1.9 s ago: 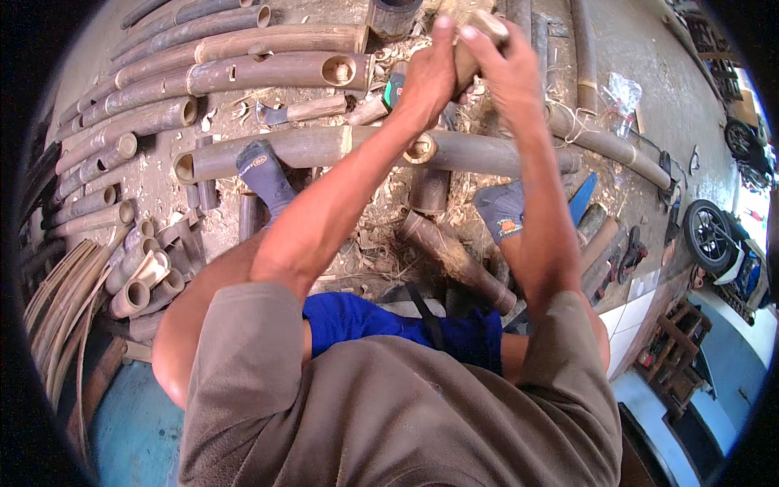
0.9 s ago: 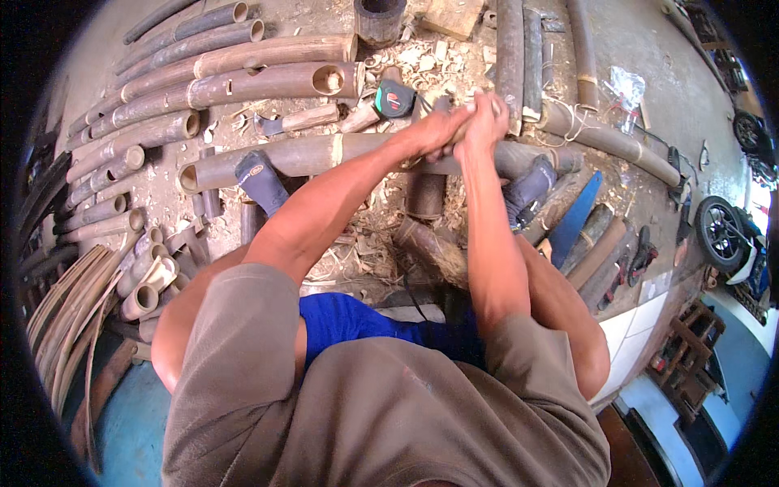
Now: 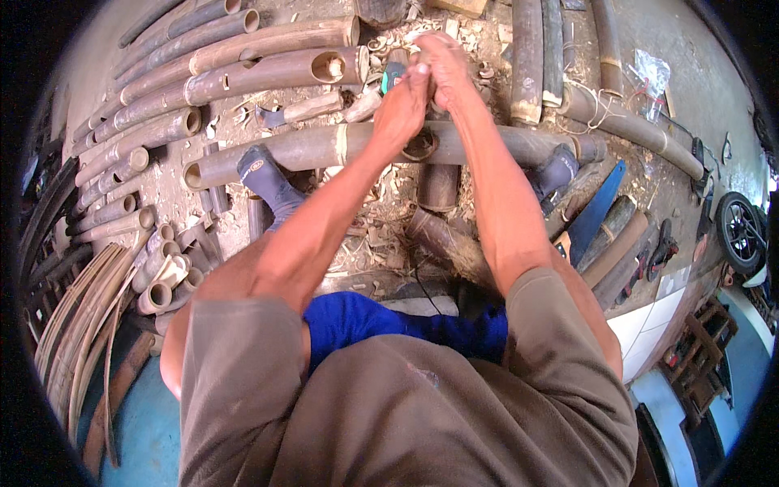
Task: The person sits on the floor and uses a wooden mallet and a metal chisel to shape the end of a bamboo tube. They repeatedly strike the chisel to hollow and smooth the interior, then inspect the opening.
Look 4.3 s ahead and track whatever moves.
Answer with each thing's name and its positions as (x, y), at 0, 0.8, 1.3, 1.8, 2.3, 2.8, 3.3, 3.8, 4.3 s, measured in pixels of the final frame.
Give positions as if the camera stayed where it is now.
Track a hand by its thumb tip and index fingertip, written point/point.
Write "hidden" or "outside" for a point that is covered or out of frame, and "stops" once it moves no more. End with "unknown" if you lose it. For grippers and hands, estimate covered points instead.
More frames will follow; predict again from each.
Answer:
wooden-handled carving knife: (426, 85) (399, 94) (477, 137) (419, 78) (354, 139) (393, 95) (449, 98) (459, 125) (345, 143)
left hand: (423, 68)/(421, 102) (357, 77)/(405, 87) (489, 104)/(464, 146) (399, 55)/(421, 100) (358, 127)/(387, 127) (345, 79)/(402, 86) (437, 60)/(460, 104) (482, 95)/(464, 134) (337, 141)/(356, 125)
right hand: (415, 43)/(419, 38) (343, 76)/(351, 67) (499, 88)/(510, 88) (407, 39)/(418, 34) (321, 138)/(319, 120) (331, 82)/(335, 79) (428, 49)/(432, 42) (486, 76)/(493, 72) (307, 146)/(302, 131)

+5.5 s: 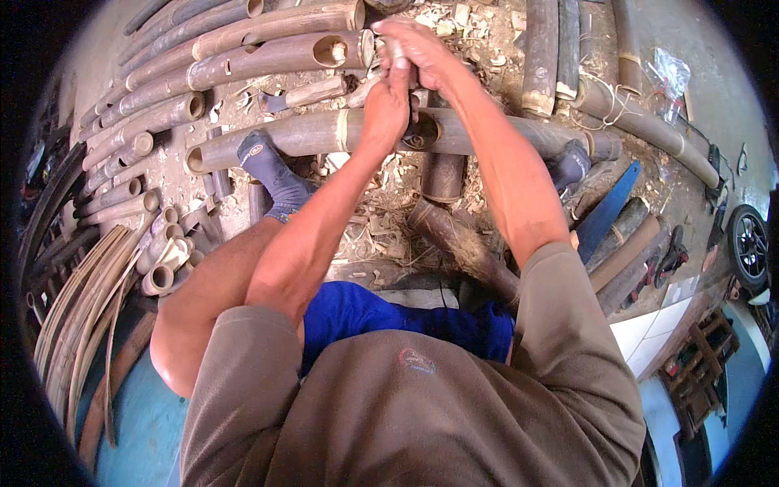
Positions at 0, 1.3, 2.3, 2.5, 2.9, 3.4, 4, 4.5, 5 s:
wooden-handled carving knife: (408, 79) (410, 171) (463, 141) (421, 196) (445, 187) (480, 155) (428, 177) (426, 180) (393, 177)
left hand: (402, 61)/(414, 96) (426, 157)/(413, 101) (438, 141)/(412, 98) (426, 150)/(408, 102) (439, 140)/(406, 105) (440, 125)/(406, 110) (413, 150)/(398, 99) (407, 149)/(401, 97) (401, 132)/(395, 103)
right hand: (373, 31)/(376, 33) (392, 168)/(404, 162) (447, 151)/(451, 137) (408, 175)/(416, 174) (424, 171)/(430, 172) (455, 159)/(460, 160) (412, 184)/(423, 181) (407, 190)/(419, 179) (378, 148)/(382, 155)

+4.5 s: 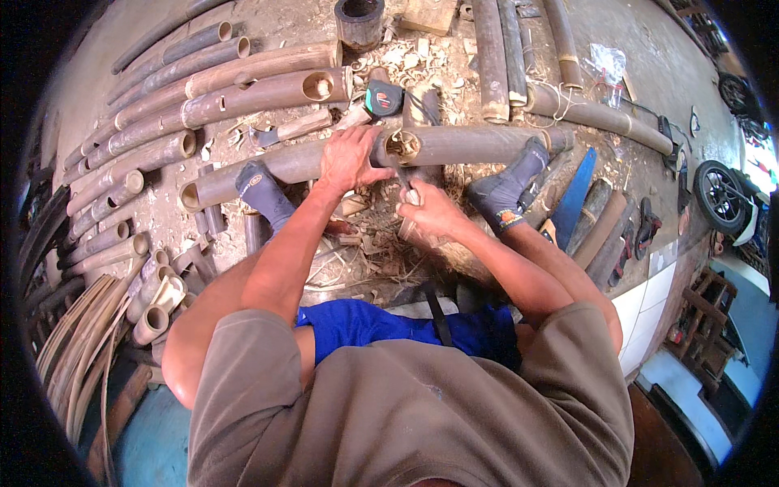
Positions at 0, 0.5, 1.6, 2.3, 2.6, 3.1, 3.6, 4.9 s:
wooden-handled carving knife: (410, 197) (382, 192) (447, 155) (397, 197) (362, 157) (454, 116) (378, 106) (379, 106)
long bamboo pole with carved hole: (377, 149) (374, 152) (378, 153) (377, 155) (393, 148) (363, 156) stops
left hand: (390, 172)/(380, 127) (384, 157)/(376, 133) (417, 149)/(380, 135) (386, 176)/(371, 139) (373, 153)/(367, 140) (470, 75)/(458, 88) (338, 90)/(384, 94) (379, 95)/(377, 116)
right hand: (395, 207)/(404, 198) (368, 169)/(372, 176) (439, 169)/(443, 163) (379, 191)/(384, 199) (372, 123)/(368, 137) (462, 95)/(454, 103) (318, 85)/(326, 82) (348, 72)/(347, 76)

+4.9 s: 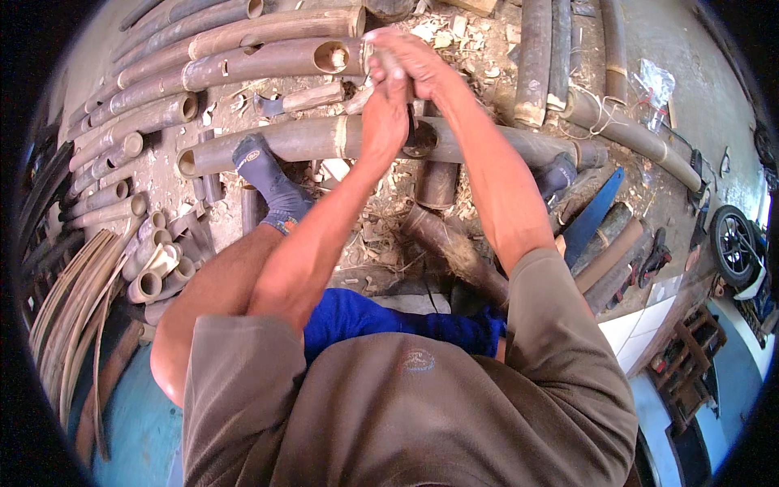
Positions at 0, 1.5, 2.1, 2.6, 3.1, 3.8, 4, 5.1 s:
wooden-handled carving knife: (399, 85) hidden hidden hidden (330, 153) stops
long bamboo pole with carved hole: (358, 138) (358, 138) (358, 138) (358, 138) (358, 138) (358, 138) (358, 138) (377, 141)
medium-length bamboo tube: (534, 58) (452, 35) (345, 49) (451, 72) (475, 93) (494, 74) (455, 76) (526, 34)
left hand: (401, 73)/(397, 92) (505, 16)/outside (422, 88)/(347, 11) (489, 134)/(433, 43) (502, 138)/(447, 46) (479, 154)/(443, 78) (472, 149)/(434, 73) (407, 107)/(380, 94)
right hand: (369, 42)/(368, 45) (417, 189)/(466, 152) (449, 252)/(473, 218) (645, 301)/(676, 170) unknown

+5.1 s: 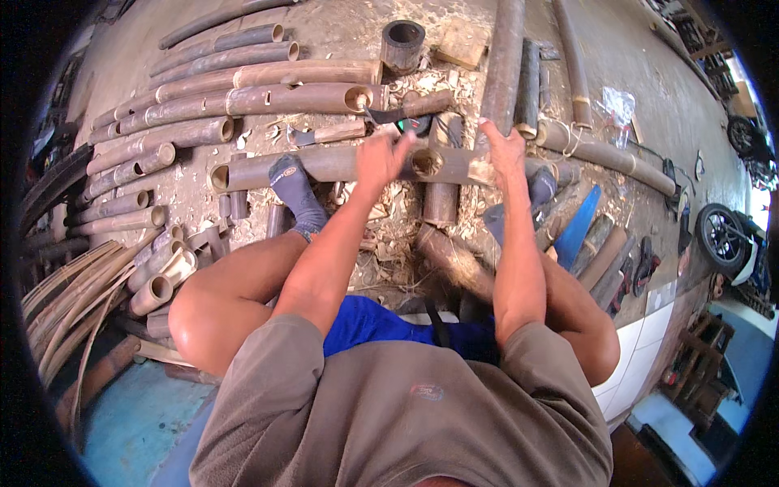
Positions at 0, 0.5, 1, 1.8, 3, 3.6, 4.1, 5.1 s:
wooden-handled carving knife: (411, 108) (411, 108) (408, 112) (425, 208) (467, 157) (417, 201) (389, 159) (464, 156)
long bamboo pole with carved hole: (396, 163) (380, 166) (374, 165) (395, 163) (403, 167) (401, 164) (414, 167) (399, 167)
medium-length bamboo tube: (502, 79) (488, 60) (509, 83) stops
left hand: (417, 141)/(393, 134) (421, 165)/(405, 149) (422, 165)/(406, 149) (430, 181)/(415, 147) (436, 165)/(410, 157) (409, 181)/(409, 145) (406, 168)/(402, 153) (436, 165)/(405, 152)
right hand: (481, 122)/(488, 126) (484, 97)/(512, 93) (433, 127)/(424, 101) (412, 205)/(418, 201) (458, 178)/(461, 175) (400, 212)/(408, 204) (395, 139)/(392, 143) (455, 182)/(459, 180)

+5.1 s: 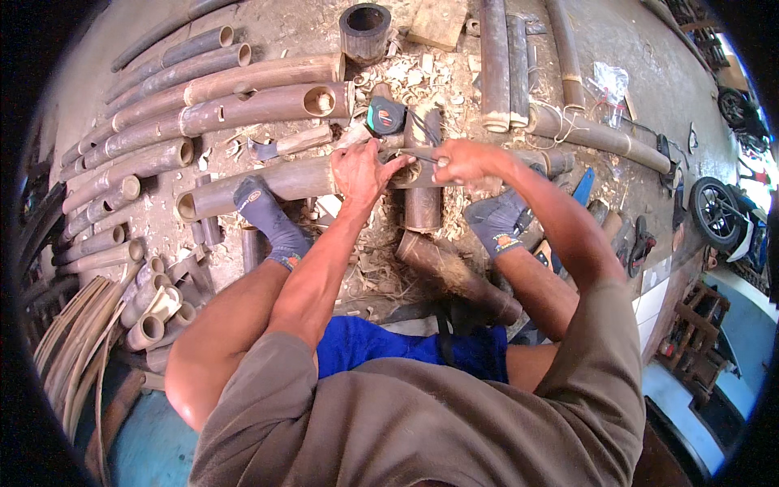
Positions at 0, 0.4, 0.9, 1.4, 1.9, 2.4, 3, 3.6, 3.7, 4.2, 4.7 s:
wooden-handled carving knife: (443, 158) (408, 205) (354, 195) (431, 196) (418, 86) (394, 115) (448, 140) (396, 115) (379, 122) (328, 213) (407, 125)
long bamboo pole with carved hole: (371, 172) (373, 164) (386, 167) (366, 171) stops
left hand: (413, 164)/(376, 151) (387, 191)/(365, 150) (368, 168)/(362, 153) (423, 136)/(411, 115) (393, 57)/(431, 104) (364, 96)/(408, 118) (456, 110)/(449, 154) (388, 91)/(400, 130) (359, 101)/(389, 132) (344, 181)/(349, 163) (393, 94)/(425, 126)
right hand: (436, 182)/(440, 177) (403, 217)/(409, 212) (370, 152)/(362, 162) (410, 188)/(419, 180) (407, 51)/(414, 41) (344, 92)/(348, 97) (450, 87)/(451, 88) (394, 65)/(395, 65) (362, 71)/(367, 70) (299, 200)/(295, 179) (381, 80)/(389, 82)

